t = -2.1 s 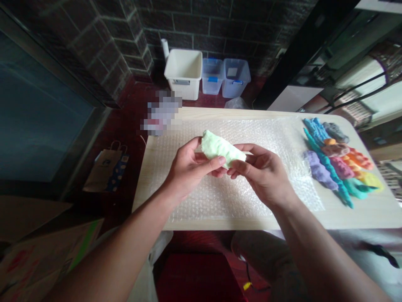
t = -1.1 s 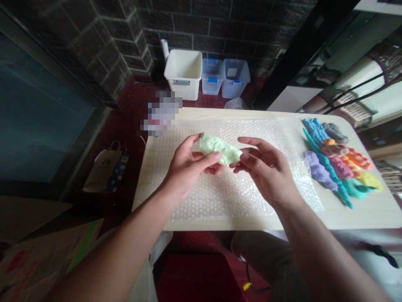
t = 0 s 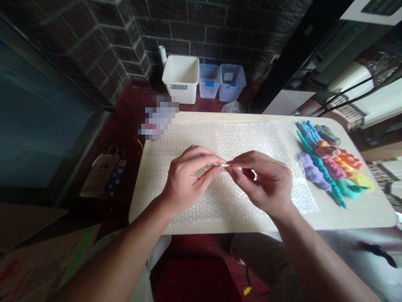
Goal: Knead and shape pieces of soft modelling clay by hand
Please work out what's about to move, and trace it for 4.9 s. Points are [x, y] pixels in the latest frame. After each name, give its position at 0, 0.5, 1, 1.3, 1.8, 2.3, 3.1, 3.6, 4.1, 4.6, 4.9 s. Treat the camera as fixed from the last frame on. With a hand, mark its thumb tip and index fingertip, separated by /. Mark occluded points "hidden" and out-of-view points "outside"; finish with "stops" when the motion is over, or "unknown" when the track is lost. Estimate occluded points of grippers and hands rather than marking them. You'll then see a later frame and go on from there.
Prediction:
pale green modelling clay: [225, 165] [217, 164] [217, 164] [215, 165] [214, 167] [214, 166] [222, 165] [223, 165] [223, 164] [225, 165] [228, 166]
right hand: [229, 172]/[225, 170] [228, 171]/[227, 167] [229, 170]/[228, 165] [228, 171]/[227, 165] [229, 169]/[228, 164] [230, 171]/[228, 165] [228, 172]/[228, 162] [227, 172]/[227, 168] [230, 171]/[231, 166] [229, 171]/[227, 169] [227, 175]/[229, 164]

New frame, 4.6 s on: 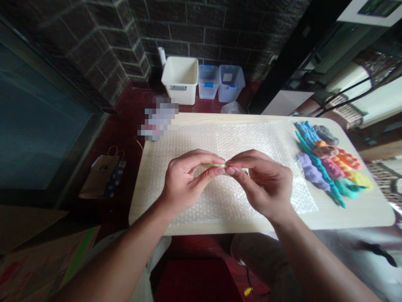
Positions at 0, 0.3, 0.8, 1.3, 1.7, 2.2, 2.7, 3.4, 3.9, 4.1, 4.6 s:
pale green modelling clay: [224, 166] [227, 167] [225, 166] [225, 166] [223, 160] [229, 159] [227, 152] [223, 160] [225, 164] [223, 165] [220, 164]
left hand: [227, 171]/[225, 166] [225, 170]/[226, 165] [225, 172]/[227, 166] [225, 172]/[225, 163] [220, 164]/[218, 155] [218, 167]/[217, 154] [214, 158]/[210, 146] [220, 167]/[220, 156] [224, 169]/[225, 161] [225, 172]/[227, 161] [225, 173]/[222, 152]
right hand: [227, 172]/[225, 169] [226, 175]/[227, 164] [227, 174]/[226, 167] [227, 173]/[226, 164] [226, 172]/[234, 144] [237, 163]/[237, 151] [240, 163]/[245, 146] [231, 168]/[227, 162] [230, 170]/[227, 163] [231, 171]/[228, 166] [231, 170]/[229, 162]

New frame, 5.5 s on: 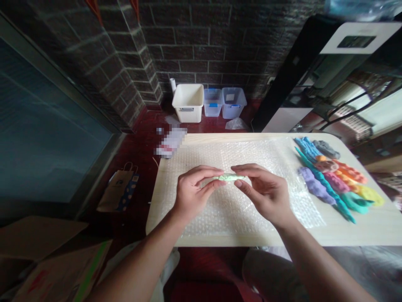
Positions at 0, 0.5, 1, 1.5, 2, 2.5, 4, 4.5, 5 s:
pale green modelling clay: [229, 177] [229, 178] [229, 182] [228, 183] [232, 182] [231, 182] [234, 185] [234, 185] [230, 184]
left hand: [225, 181]/[224, 175] [226, 184]/[227, 178] [228, 186]/[233, 183] [225, 186]/[233, 184] [228, 186]/[234, 182] [226, 185]/[231, 185] stops
right hand: [235, 184]/[235, 175] [238, 184]/[235, 181] [234, 191]/[230, 188] [232, 192]/[228, 188] [235, 188]/[231, 181] [234, 189]/[230, 182] [233, 192]/[229, 184] stops

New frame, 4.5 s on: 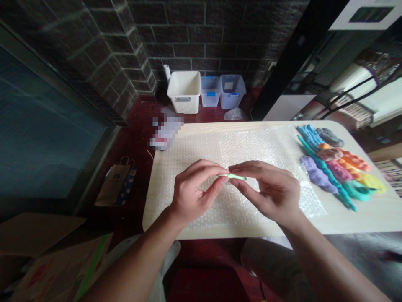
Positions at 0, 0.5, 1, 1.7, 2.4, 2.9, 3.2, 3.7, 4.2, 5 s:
pale green modelling clay: [234, 176] [230, 176] [227, 175] [234, 174] [228, 168] [227, 171] [225, 173] [226, 177] [227, 179] [226, 180]
left hand: [225, 178]/[230, 175] [225, 179]/[230, 178] [228, 179]/[230, 172] [224, 175]/[228, 172] [226, 176]/[225, 157] [223, 174]/[227, 168] [225, 176]/[228, 168] [226, 175]/[228, 169] stops
right hand: [233, 186]/[231, 176] [232, 185]/[228, 177] [235, 182]/[231, 175] [232, 182]/[231, 169] [234, 177]/[232, 170] [235, 179]/[233, 172] [235, 178]/[234, 176] [233, 180]/[231, 177] [233, 180]/[232, 175] [230, 182]/[230, 175]

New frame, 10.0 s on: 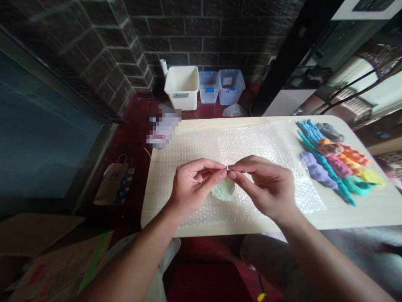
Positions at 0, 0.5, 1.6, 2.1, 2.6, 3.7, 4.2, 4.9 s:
pale green modelling clay: [224, 185] [224, 183] [220, 175] [221, 172] [222, 172] [229, 173] [230, 173] [232, 177]
right hand: [231, 176]/[228, 171] [232, 175]/[229, 171] [232, 178]/[229, 173] [232, 177]/[230, 169] [231, 179]/[229, 173] [235, 181]/[230, 171] [236, 181]/[230, 174] [238, 183]/[234, 179]

